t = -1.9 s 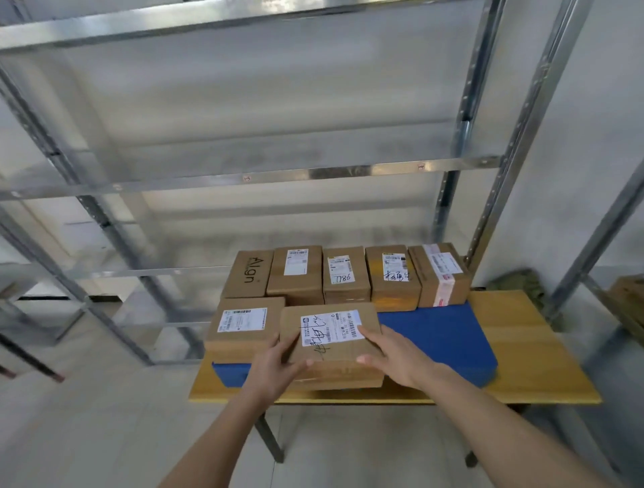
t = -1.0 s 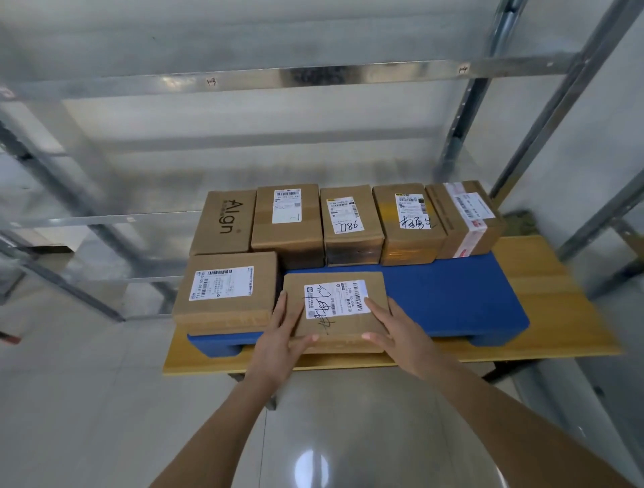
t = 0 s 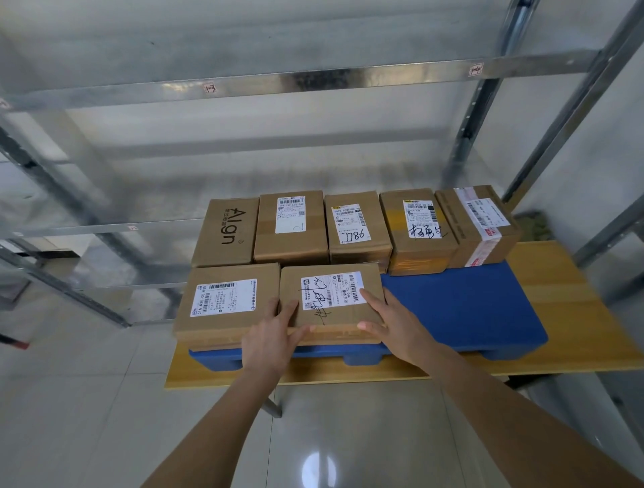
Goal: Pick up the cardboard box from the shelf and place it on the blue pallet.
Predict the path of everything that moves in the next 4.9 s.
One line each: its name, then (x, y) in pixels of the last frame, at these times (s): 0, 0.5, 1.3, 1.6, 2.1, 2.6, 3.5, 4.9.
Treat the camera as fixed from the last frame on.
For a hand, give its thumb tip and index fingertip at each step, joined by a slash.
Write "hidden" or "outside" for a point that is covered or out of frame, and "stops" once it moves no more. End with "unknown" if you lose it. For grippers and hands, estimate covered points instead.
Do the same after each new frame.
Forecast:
cardboard box with handwritten label: (332, 301) (332, 298) (331, 297) (319, 299) stops
left hand: (311, 322)/(293, 299) (311, 319)/(290, 298) (301, 316)/(286, 298) (336, 281)/(320, 250) outside unknown
right hand: (359, 321)/(362, 286) (358, 317)/(361, 282) (371, 318)/(371, 282) (432, 302)/(437, 256) outside unknown

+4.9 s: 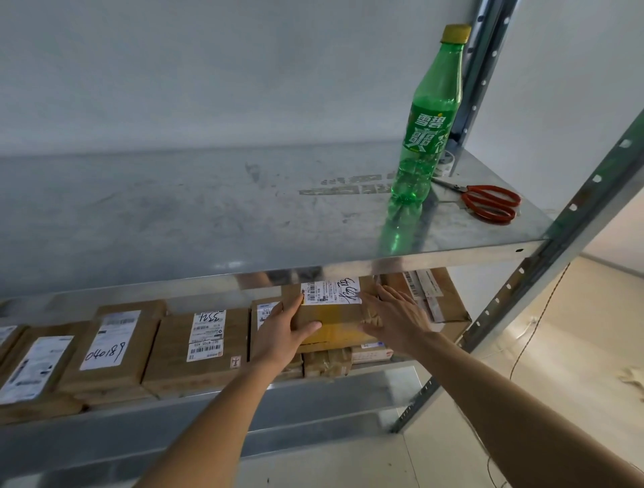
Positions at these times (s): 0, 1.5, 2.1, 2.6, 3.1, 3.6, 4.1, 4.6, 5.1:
cardboard box with yellow tape: (333, 312) (191, 421) hidden hidden hidden hidden hidden hidden hidden
left hand: (322, 322)/(302, 292) (168, 471)/(123, 412) unknown
right hand: (356, 326)/(357, 288) (231, 433)/(231, 359) unknown

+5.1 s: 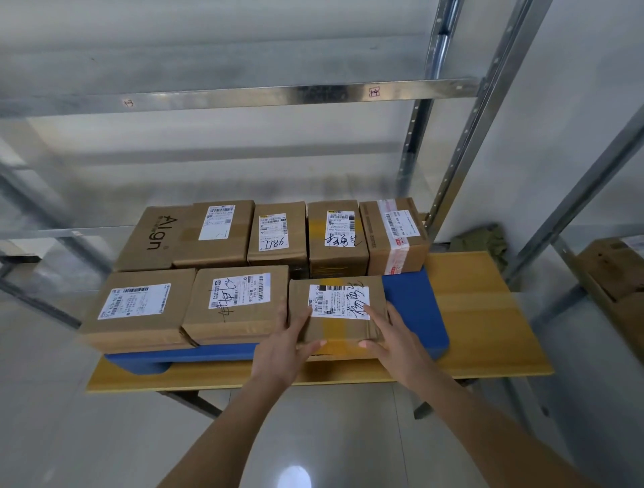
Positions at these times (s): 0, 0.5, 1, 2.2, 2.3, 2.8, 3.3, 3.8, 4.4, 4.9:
cardboard box with yellow tape: (338, 315) (336, 303) (336, 298) (337, 311) stops
left hand: (323, 337)/(308, 302) (321, 324)/(302, 297) (321, 317)/(301, 298) (454, 323)/(442, 245) (558, 384)/(539, 269) unknown
right hand: (360, 339)/(366, 301) (357, 327)/(363, 290) (357, 322)/(361, 286) (621, 405)/outside outside unknown

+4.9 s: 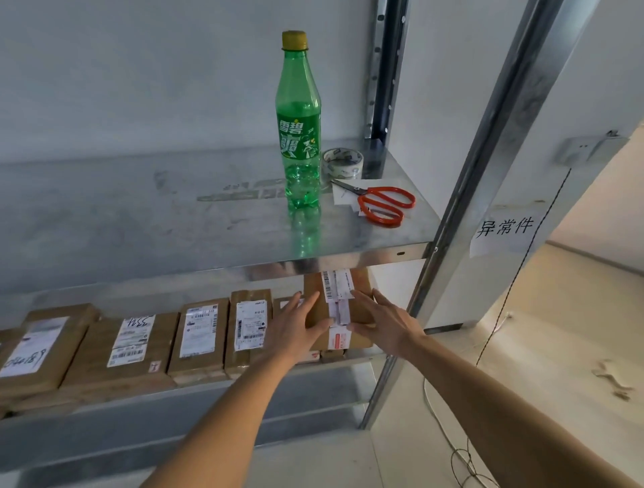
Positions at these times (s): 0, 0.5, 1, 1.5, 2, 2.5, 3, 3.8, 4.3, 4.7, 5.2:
cardboard box with white and red tape: (338, 307) (336, 306) (261, 329) outside hidden hidden hidden outside outside outside outside
left hand: (335, 316)/(318, 288) (339, 324)/(315, 290) (267, 375)/(233, 334) outside unknown
right hand: (347, 323)/(351, 287) (349, 326)/(350, 289) (279, 370)/(273, 319) outside unknown

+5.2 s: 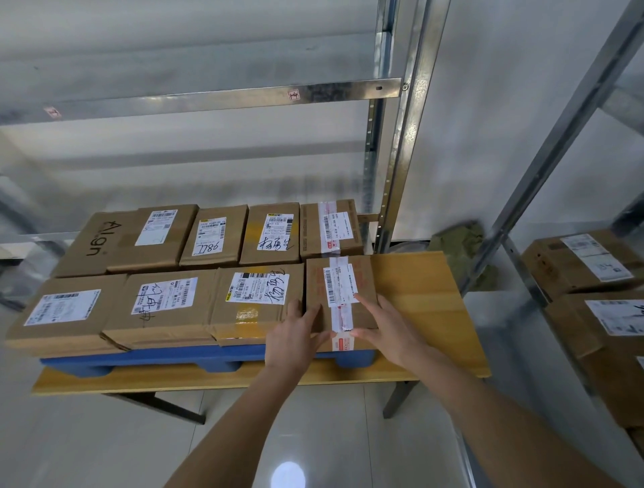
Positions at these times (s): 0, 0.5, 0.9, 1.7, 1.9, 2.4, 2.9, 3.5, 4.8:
cardboard box with white and red tape: (341, 300) (338, 297) (338, 299) (341, 286) stops
small cardboard box with split label: (586, 263) (586, 263) (586, 263) (586, 263) (586, 263) (586, 263) (586, 263) (586, 263) (579, 249)
left hand: (331, 330)/(315, 302) (327, 327)/(313, 303) (325, 328)/(312, 303) (339, 320)/(328, 289) (362, 307)/(348, 268) (496, 299)/(489, 232) outside (614, 271)/(615, 235) (551, 252)/(559, 236)
right hand: (351, 330)/(356, 290) (349, 327)/(354, 287) (348, 328)/(353, 290) (385, 315)/(388, 280) (422, 311)/(427, 272) (637, 380)/outside outside outside (563, 263)/(600, 255)

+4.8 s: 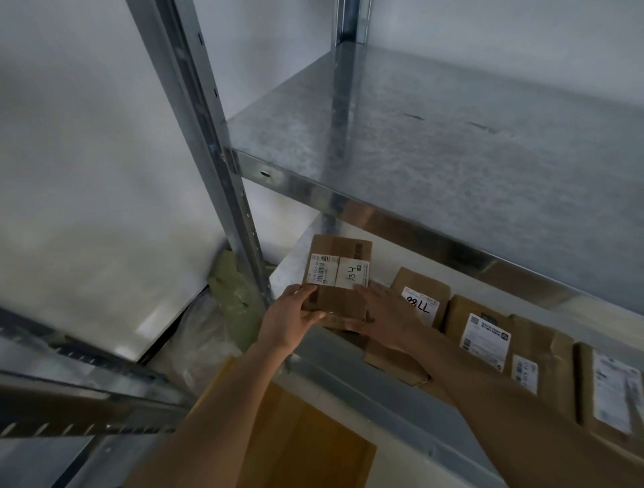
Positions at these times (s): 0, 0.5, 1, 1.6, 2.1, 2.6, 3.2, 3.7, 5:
small cardboard box with split label: (337, 279) (330, 274) (332, 283) (428, 475) hidden hidden hidden hidden hidden
left hand: (325, 311)/(316, 283) (326, 309)/(313, 273) (335, 329)/(314, 284) outside unknown
right hand: (344, 321)/(356, 280) (341, 308)/(347, 271) (350, 325)/(352, 278) outside/(480, 468) unknown

